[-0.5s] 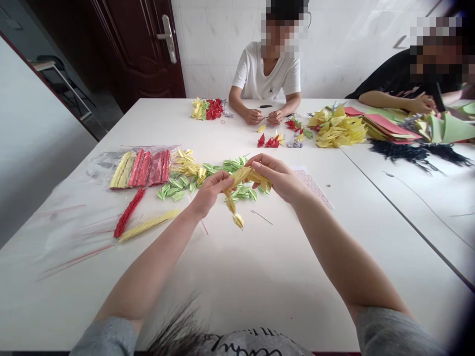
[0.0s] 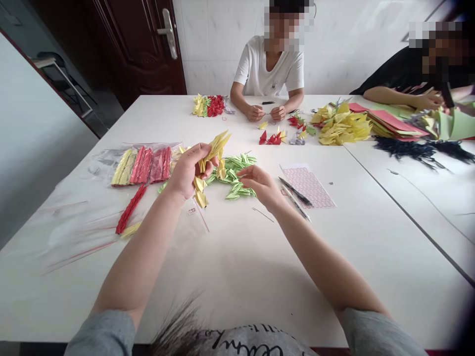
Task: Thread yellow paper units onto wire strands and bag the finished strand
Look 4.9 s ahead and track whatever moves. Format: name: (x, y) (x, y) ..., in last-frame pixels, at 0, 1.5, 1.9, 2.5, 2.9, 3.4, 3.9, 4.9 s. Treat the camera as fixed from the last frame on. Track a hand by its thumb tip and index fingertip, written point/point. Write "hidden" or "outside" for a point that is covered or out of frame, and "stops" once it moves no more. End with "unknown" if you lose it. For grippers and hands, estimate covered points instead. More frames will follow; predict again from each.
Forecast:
strand of yellow paper units on wire: (211, 158) (215, 216) (213, 218) (207, 214) (209, 215) (229, 224) (211, 223) (244, 216)
left hand: (214, 144)/(210, 159) (211, 224)/(209, 211) (206, 223)/(207, 212) (202, 213)/(201, 209) (201, 212)/(201, 209) (236, 231)/(238, 208) (246, 231)/(249, 217) (239, 216)/(240, 219)
right hand: (240, 179)/(239, 176) (252, 220)/(252, 224) (243, 222)/(241, 225) (270, 210)/(268, 212) (280, 208)/(279, 210) (260, 219)/(259, 221) (281, 206)/(283, 211) (303, 197)/(305, 202)

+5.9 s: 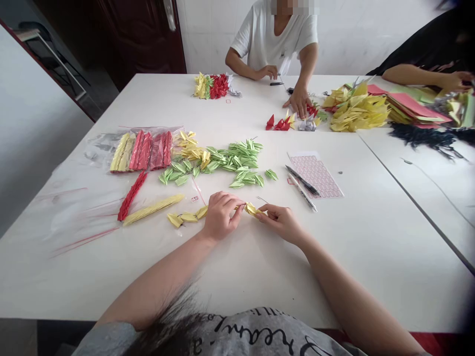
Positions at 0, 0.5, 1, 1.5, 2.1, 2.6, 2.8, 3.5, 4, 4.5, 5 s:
strand of yellow paper units on wire: (203, 212) (204, 211) (200, 211) (222, 205) (239, 212) (234, 211) (223, 210) (219, 211) (223, 214) (213, 217) (226, 214)
left hand: (242, 205)/(245, 206) (241, 205)/(246, 205) (237, 200)/(240, 201) (259, 218)/(260, 197) (254, 215)/(253, 194) (238, 204)/(241, 189) (199, 204)/(201, 195) (185, 227)/(183, 216) (185, 223)/(173, 219) (189, 223)/(187, 216) (188, 222)/(186, 215)
right hand: (255, 213)/(257, 217) (255, 213)/(257, 217) (261, 208)/(264, 215) (269, 204)/(268, 212) (278, 200)/(284, 213) (274, 204)/(282, 214) (283, 201)/(285, 204) (237, 220)/(229, 207) (254, 213)/(244, 210) (215, 227)/(214, 213) (225, 216)/(224, 210)

